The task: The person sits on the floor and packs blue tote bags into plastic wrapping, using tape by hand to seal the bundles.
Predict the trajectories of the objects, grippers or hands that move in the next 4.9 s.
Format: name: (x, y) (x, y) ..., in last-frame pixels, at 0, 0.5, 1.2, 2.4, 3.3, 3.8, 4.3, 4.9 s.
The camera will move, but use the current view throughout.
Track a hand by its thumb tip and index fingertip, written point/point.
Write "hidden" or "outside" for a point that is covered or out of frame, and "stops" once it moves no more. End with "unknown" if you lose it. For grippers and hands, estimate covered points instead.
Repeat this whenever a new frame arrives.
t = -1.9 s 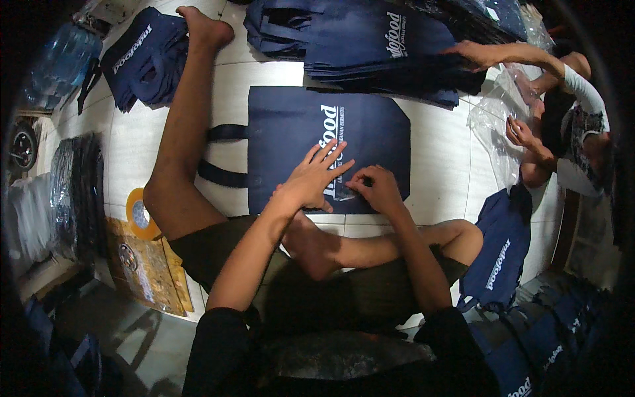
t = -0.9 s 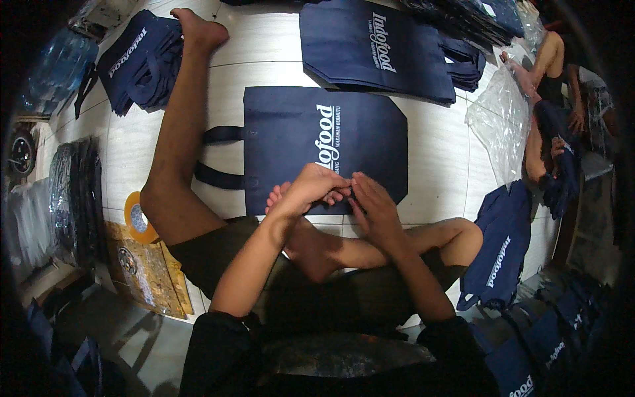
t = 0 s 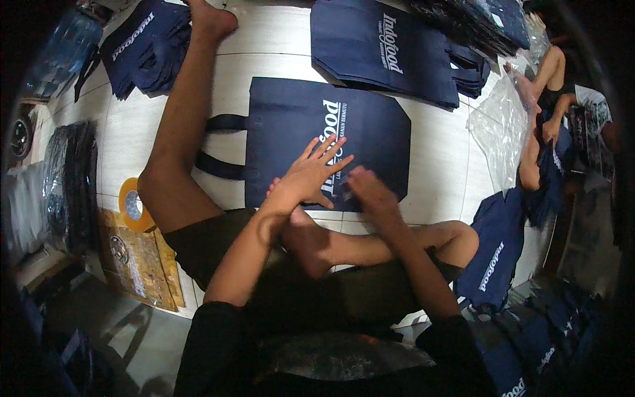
strip of clear tape: (342, 196) (341, 198) (349, 202) (347, 201) hidden hidden hidden (369, 186)
right hand: (364, 191)/(358, 176) (357, 203)/(343, 192) (362, 199)/(349, 184) (363, 204)/(348, 186) (363, 199)/(347, 187) (363, 199)/(346, 187) (362, 199)/(347, 183) (379, 177)/(371, 172)

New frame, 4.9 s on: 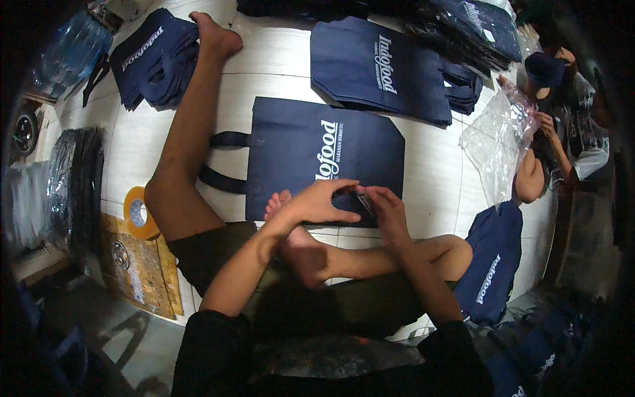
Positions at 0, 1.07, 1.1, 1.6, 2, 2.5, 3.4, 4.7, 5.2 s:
strip of clear tape: (364, 201) (359, 208) (359, 209) (362, 207) (359, 209) (355, 201) (355, 207) stops
left hand: (354, 218)/(356, 182) (357, 211)/(354, 205) (354, 211)/(352, 205) (357, 210)/(358, 211) (351, 215)/(351, 216) (346, 215)/(345, 216) (345, 215)/(348, 213) (342, 219)/(339, 212) (337, 217)/(333, 208)
right hand: (373, 193)/(366, 189) (388, 193)/(363, 200) (389, 192)/(364, 198) (377, 197)/(366, 193) (395, 200)/(385, 191) (363, 196)/(359, 192) (362, 198)/(359, 199) stops

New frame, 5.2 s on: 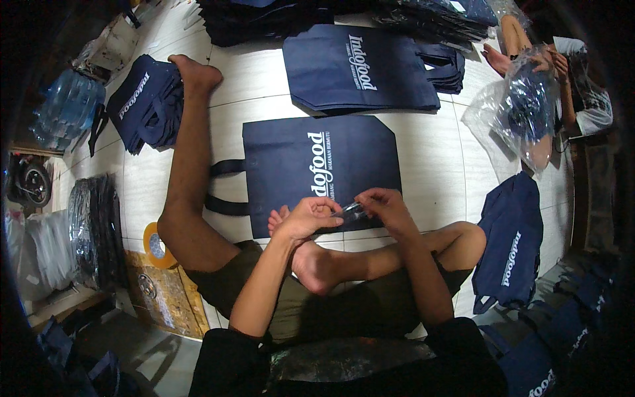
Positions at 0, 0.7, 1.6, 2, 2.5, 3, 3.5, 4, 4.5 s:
strip of clear tape: (350, 210) (348, 212) (352, 222) (345, 223) (346, 223) (347, 221) (345, 222) (345, 217) (342, 212)
left hand: (338, 223)/(333, 215) (332, 196)/(341, 203) (347, 223)/(344, 221) (338, 223)/(333, 224) (339, 223)/(334, 223) (339, 223)/(334, 224) (339, 221)/(333, 225) (341, 220)/(335, 224) (338, 212)/(331, 217)
right hand: (361, 198)/(357, 200) (365, 213)/(361, 210) (354, 220)/(359, 212) (348, 217)/(353, 213) (346, 217)/(355, 214) (349, 216)/(356, 212) (347, 215)/(355, 212) (347, 211)/(356, 208) (343, 202)/(351, 199)

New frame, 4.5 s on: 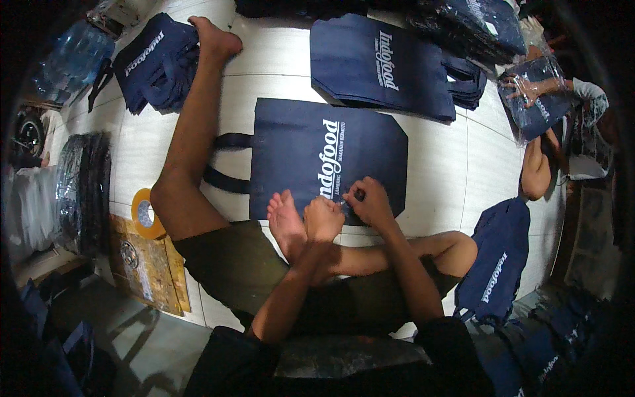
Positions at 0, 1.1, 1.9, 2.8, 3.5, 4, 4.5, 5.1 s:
strip of clear tape: (342, 203) (341, 198) (341, 200) (341, 197) (342, 201) (343, 201) (340, 198) (361, 224)
left hand: (338, 203)/(331, 207) (334, 198)/(331, 201) (335, 197)/(332, 204) (334, 195)/(330, 198) (334, 195)/(330, 199) (334, 198)/(329, 203) (337, 198)/(330, 203) (357, 223)/(348, 226)
right hand: (345, 194)/(354, 192) (345, 191)/(354, 191) (344, 192)/(352, 191) (346, 191)/(352, 194) (343, 191)/(351, 193) (345, 193)/(354, 193) (344, 191)/(353, 193) (368, 220)/(372, 219)

